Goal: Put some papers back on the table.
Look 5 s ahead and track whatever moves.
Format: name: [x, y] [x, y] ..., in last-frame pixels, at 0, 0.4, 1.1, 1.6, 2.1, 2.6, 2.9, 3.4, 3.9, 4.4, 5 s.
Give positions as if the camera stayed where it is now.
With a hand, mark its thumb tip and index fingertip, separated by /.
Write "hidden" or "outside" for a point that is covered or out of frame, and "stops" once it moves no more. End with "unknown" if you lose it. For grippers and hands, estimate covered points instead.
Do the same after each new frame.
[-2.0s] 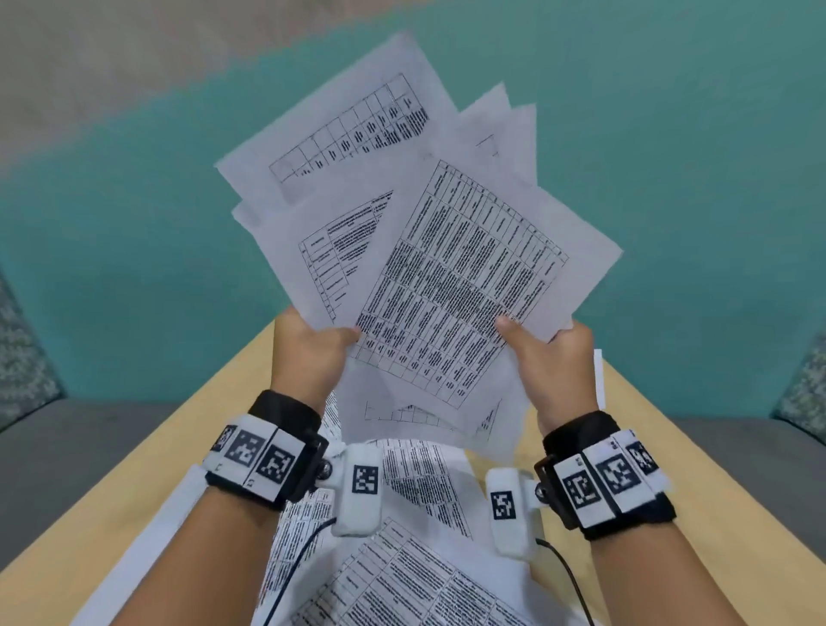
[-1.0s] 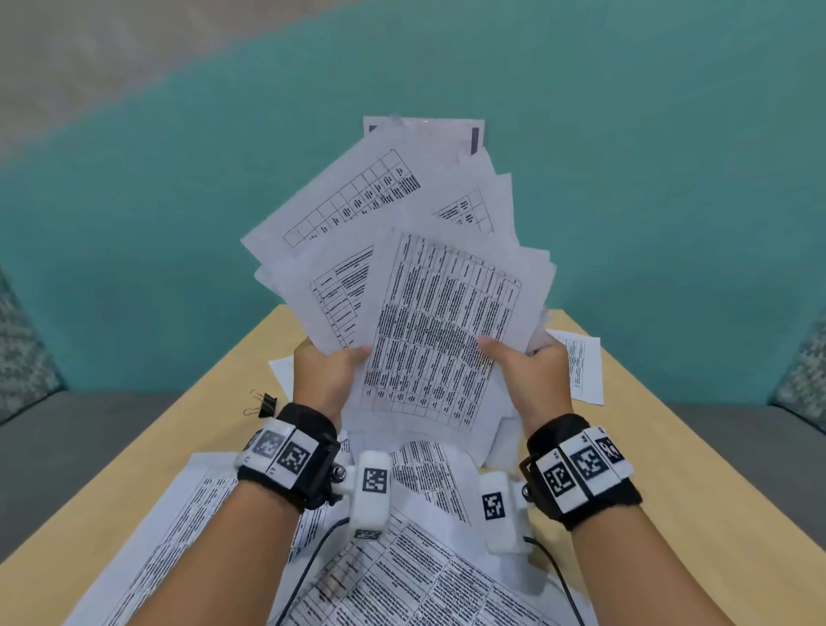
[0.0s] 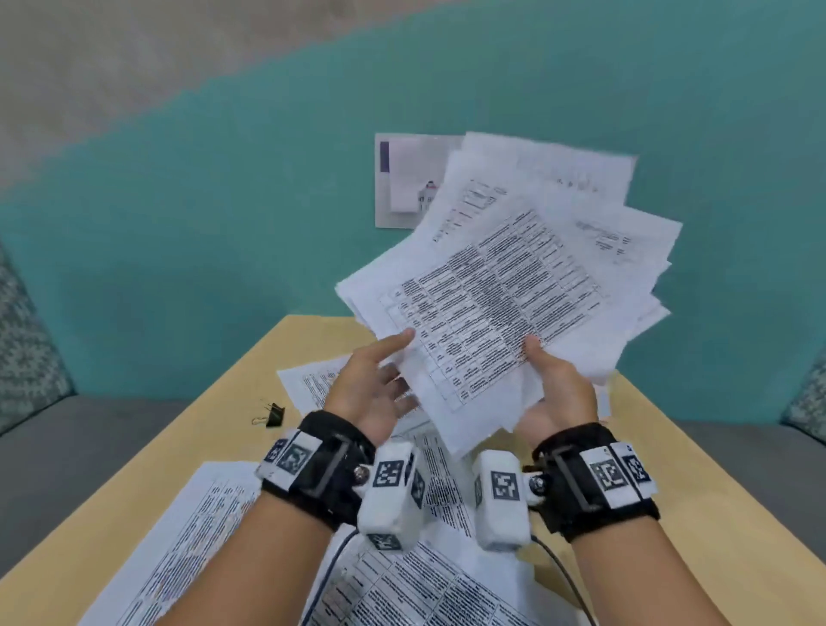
stack of printed papers: [503, 287] [452, 269] [427, 364] [416, 363] [427, 350] [435, 347] [439, 362] [403, 319] [410, 332] [440, 325] [481, 314]
left hand: [420, 336]/[412, 340] [400, 338]/[377, 312] [341, 374]/[341, 345] [326, 361]/[327, 337] [340, 345]/[341, 319] [358, 361]/[350, 331] [363, 378]/[360, 348] [346, 328]/[331, 308] [354, 331]/[311, 324] [381, 351]/[381, 336] [329, 286]/[361, 288]
right hand: [516, 332]/[515, 352] [495, 329]/[486, 324] [578, 333]/[598, 313] [562, 356]/[562, 365] [543, 365]/[542, 343] [526, 370]/[531, 351] [526, 386]/[530, 365] [531, 338]/[581, 336] [490, 350]/[482, 343] [497, 354]/[488, 355] [537, 338]/[540, 347]

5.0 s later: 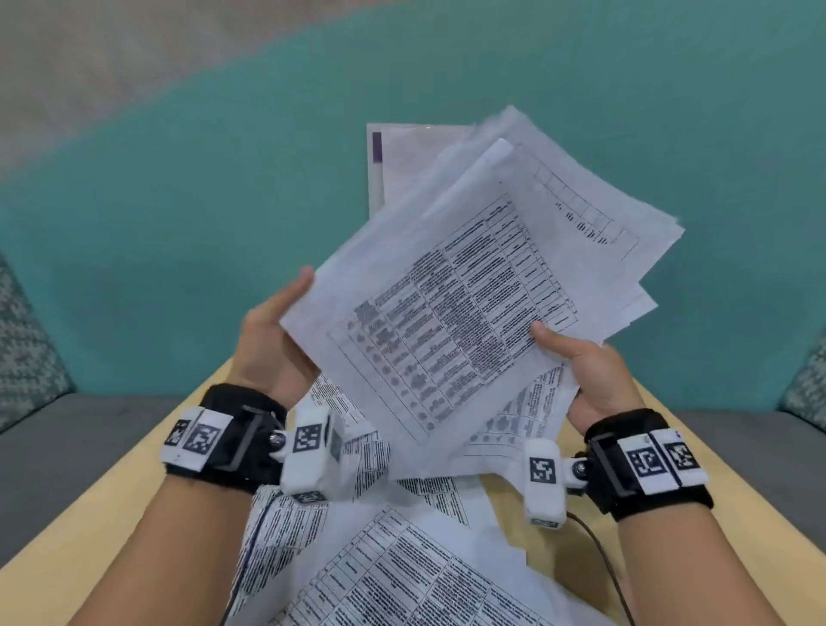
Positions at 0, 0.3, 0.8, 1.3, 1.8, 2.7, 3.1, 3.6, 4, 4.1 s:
stack of printed papers: [471, 303] [471, 336] [424, 321] [418, 311] [425, 321] [383, 296] [413, 274] [446, 337] [438, 371] [438, 371]
left hand: [317, 276]/[350, 278] [375, 328]/[367, 298] [350, 329]/[351, 313] [344, 331]/[343, 316] [350, 332]/[351, 315] [338, 314]/[324, 301] [354, 309]/[350, 303] [357, 335]/[353, 311] [355, 343]/[350, 318] [354, 347]/[353, 319]
right hand: [527, 326]/[531, 336] [530, 328]/[545, 310] [537, 319]/[526, 315] [540, 298]/[537, 305] [494, 342]/[496, 326] [485, 339]/[538, 311] [466, 333]/[467, 340] [520, 348]/[525, 328] [526, 360]/[525, 333] [524, 356]/[521, 331]

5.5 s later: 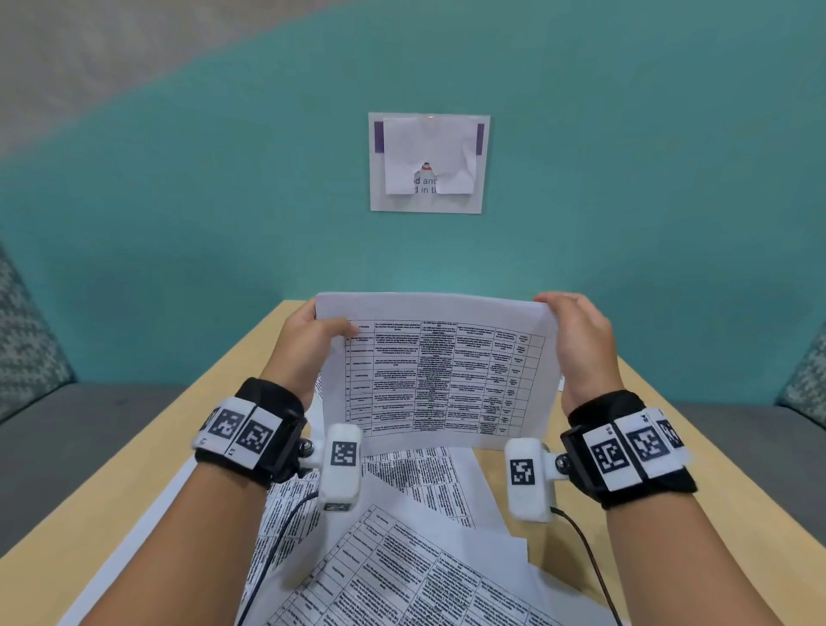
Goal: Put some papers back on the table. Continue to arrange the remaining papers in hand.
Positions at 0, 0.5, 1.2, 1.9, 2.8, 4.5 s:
stack of printed papers: [439, 372] [438, 370] [446, 276] [290, 364] [288, 405] [329, 458]
bunch of loose printed sheets: [398, 558] [398, 558] [398, 558] [398, 558] outside [570, 343]
left hand: [352, 332]/[358, 311] [355, 352]/[365, 326] [364, 283]/[359, 301] [262, 409]/[235, 401] [267, 444]/[239, 453] [280, 460]/[279, 412]
right hand: [551, 292]/[539, 300] [527, 370]/[521, 341] [496, 325]/[517, 320] [448, 508]/[495, 506] [428, 558]/[450, 511] [601, 347]/[630, 363]

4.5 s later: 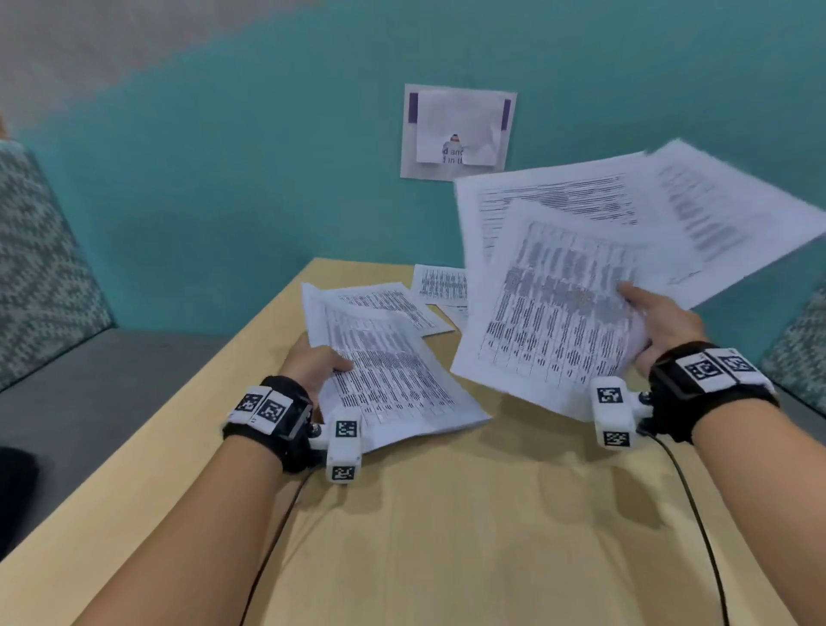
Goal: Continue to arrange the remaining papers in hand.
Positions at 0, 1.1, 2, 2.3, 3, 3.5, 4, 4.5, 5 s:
stack of printed papers: [385, 370] [372, 395] [351, 338] [360, 330] [432, 280] [454, 234] [451, 281] [465, 274] [465, 280]
bunch of loose printed sheets: [587, 278] [468, 409] [447, 382] [458, 357] [488, 268] [504, 213] [491, 259] [501, 256] [499, 260]
left hand: [349, 368]/[344, 334] [360, 396]/[362, 376] [365, 368]/[370, 338] [369, 338]/[374, 324] [398, 274]/[405, 256] [398, 236]/[392, 219] [399, 282]/[392, 253] [419, 209]/[387, 176] [390, 244]/[384, 240]
right hand: [611, 282]/[630, 304] [525, 373]/[533, 376] [479, 387]/[484, 386] [495, 343]/[489, 338] [524, 257]/[520, 262] [521, 249]/[538, 273] [494, 285]/[516, 297] [501, 276]/[523, 289] [506, 272]/[524, 289]

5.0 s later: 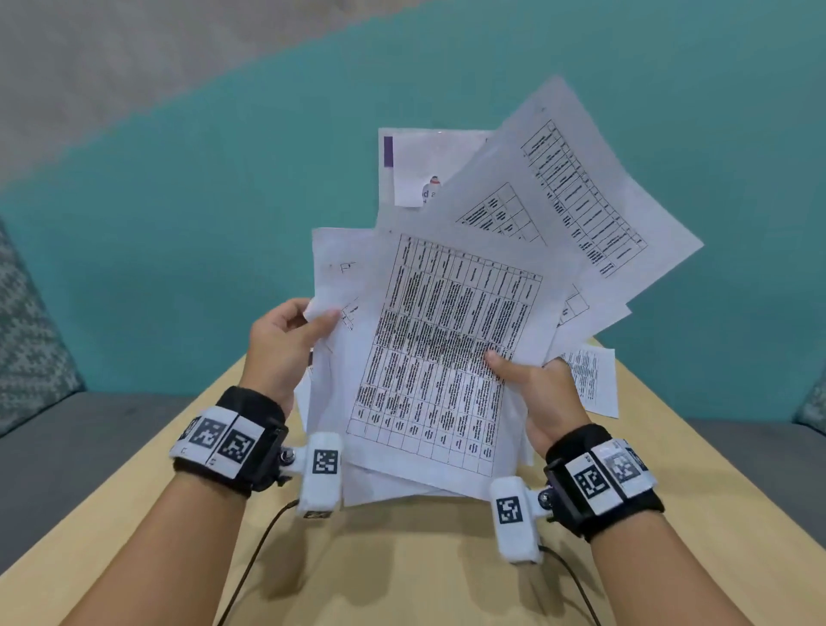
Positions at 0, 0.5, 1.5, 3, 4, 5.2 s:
stack of printed papers: [432, 355] [438, 357] [442, 349] [467, 320] [465, 317] [428, 249]
bunch of loose printed sheets: [478, 323] [478, 327] [471, 320] [488, 307] [478, 310] [428, 242]
left hand: [337, 315]/[332, 309] [341, 352]/[344, 323] [454, 159]/[437, 122] [395, 318]/[379, 285] [385, 318]/[375, 288] [369, 285]/[377, 277]
right hand: [482, 345]/[510, 359] [490, 344]/[507, 341] [481, 354]/[505, 347] [517, 337]/[532, 325] [508, 337]/[520, 321] [475, 328]/[464, 328]

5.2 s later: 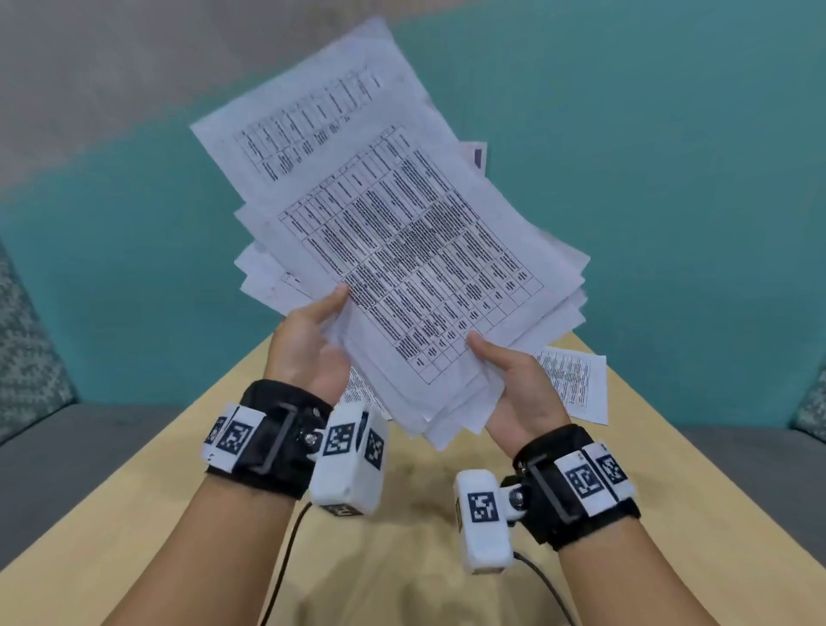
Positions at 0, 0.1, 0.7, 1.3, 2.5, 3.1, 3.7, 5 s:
stack of printed papers: [410, 258] [417, 257] [458, 331] [451, 375] [479, 364] [401, 288] [443, 317] [440, 365]
bunch of loose printed sheets: [410, 252] [417, 251] [458, 331] [451, 375] [479, 364] [401, 288] [443, 317] [440, 365]
left hand: [352, 295]/[361, 286] [361, 293]/[363, 287] [316, 289]/[326, 270] [357, 362]/[360, 352] [372, 323]/[329, 300] [361, 311]/[338, 297] [386, 322]/[377, 290] [383, 323]/[373, 296]
right hand: [457, 336]/[448, 336] [470, 334]/[463, 342] [550, 357]/[552, 334] [536, 391]/[537, 370] [556, 366]/[563, 353] [481, 344]/[491, 335] [503, 319]/[505, 303] [500, 360]/[505, 329]

